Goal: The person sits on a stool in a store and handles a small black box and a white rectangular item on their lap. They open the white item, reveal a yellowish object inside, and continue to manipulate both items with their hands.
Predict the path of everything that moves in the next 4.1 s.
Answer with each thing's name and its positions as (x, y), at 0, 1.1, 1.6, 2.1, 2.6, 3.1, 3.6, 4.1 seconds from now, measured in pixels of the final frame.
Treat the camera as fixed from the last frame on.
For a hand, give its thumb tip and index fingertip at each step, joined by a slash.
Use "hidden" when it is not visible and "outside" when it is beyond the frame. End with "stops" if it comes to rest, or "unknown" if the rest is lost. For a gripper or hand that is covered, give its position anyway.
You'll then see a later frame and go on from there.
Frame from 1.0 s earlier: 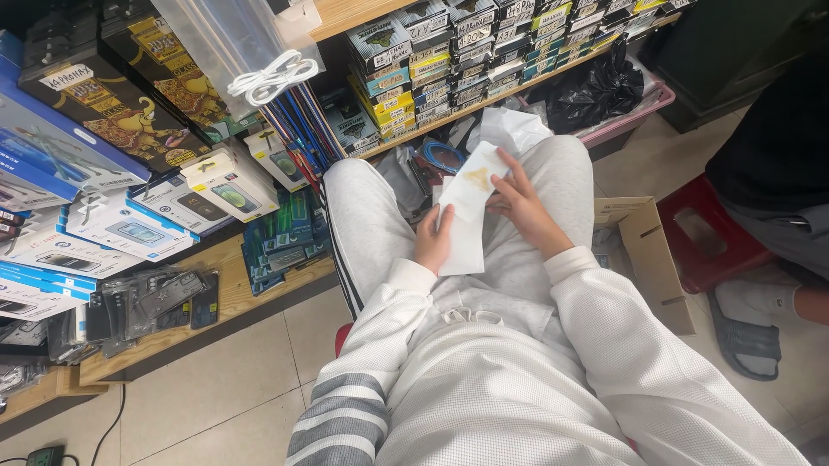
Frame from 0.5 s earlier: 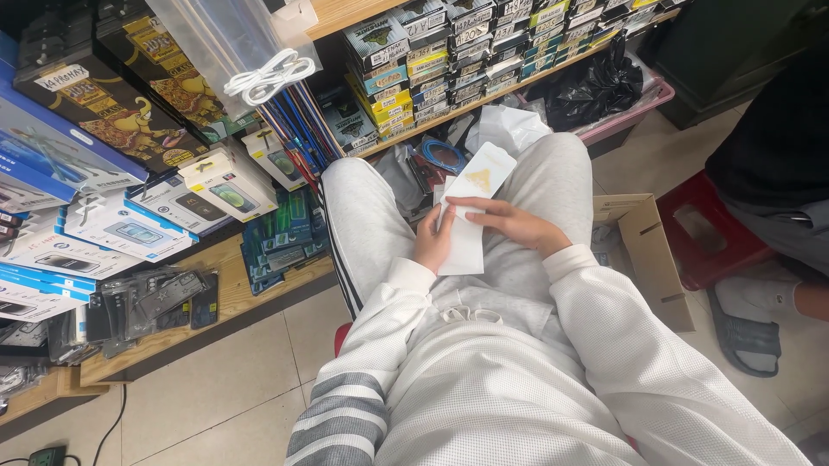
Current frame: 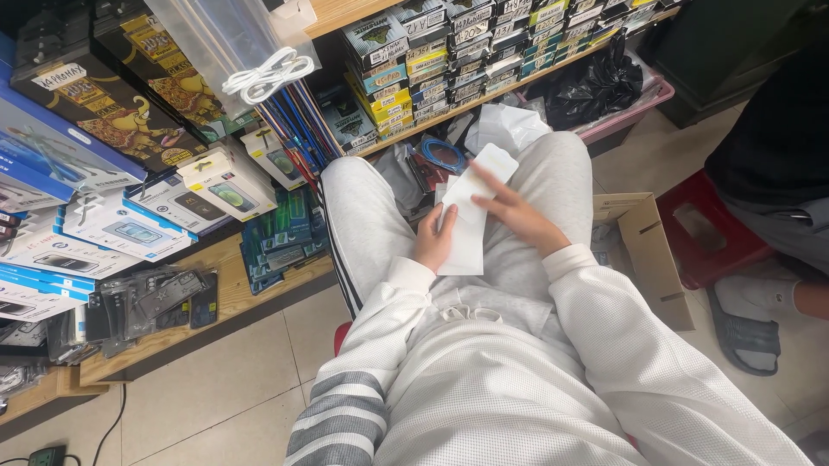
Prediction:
screen protector with gold logo: (479, 180) (474, 178) (462, 172) (474, 180) stops
right hand: (472, 194)/(475, 158) (470, 197)/(467, 169) (460, 218)/(444, 205) (488, 175)/(498, 147) (465, 202)/(455, 184) (465, 211)/(455, 181) (487, 174)/(500, 141) (465, 209)/(452, 189)

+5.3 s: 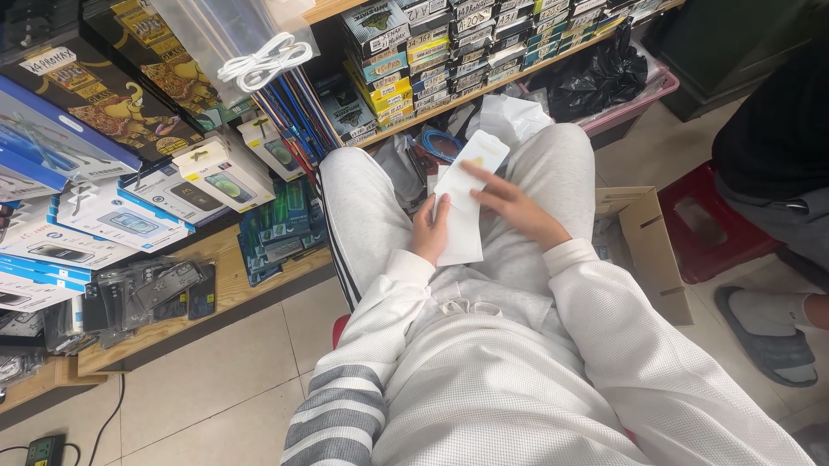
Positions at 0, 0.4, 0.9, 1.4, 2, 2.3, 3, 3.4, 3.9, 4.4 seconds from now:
screen protector with gold logo: (471, 168) (463, 161) (476, 171) (481, 172) (483, 171) (479, 171) (469, 165) (480, 165) (500, 153) (489, 155)
left hand: (445, 194)/(438, 191) (442, 186)/(431, 187) (449, 193)/(442, 190) (452, 194)/(442, 193) (456, 197)/(455, 192) (450, 194)/(442, 192) (445, 190)/(436, 187) (465, 191)/(459, 189) (450, 196)/(455, 202) (454, 196)/(458, 205)
right hand: (470, 189)/(465, 160) (463, 202)/(449, 199) (486, 176)/(492, 146) (484, 172)/(491, 142) (470, 193)/(462, 171) (489, 171)/(499, 140) (499, 165)/(514, 138) (487, 168)/(482, 164) (505, 157)/(500, 150) (497, 160)/(495, 149)

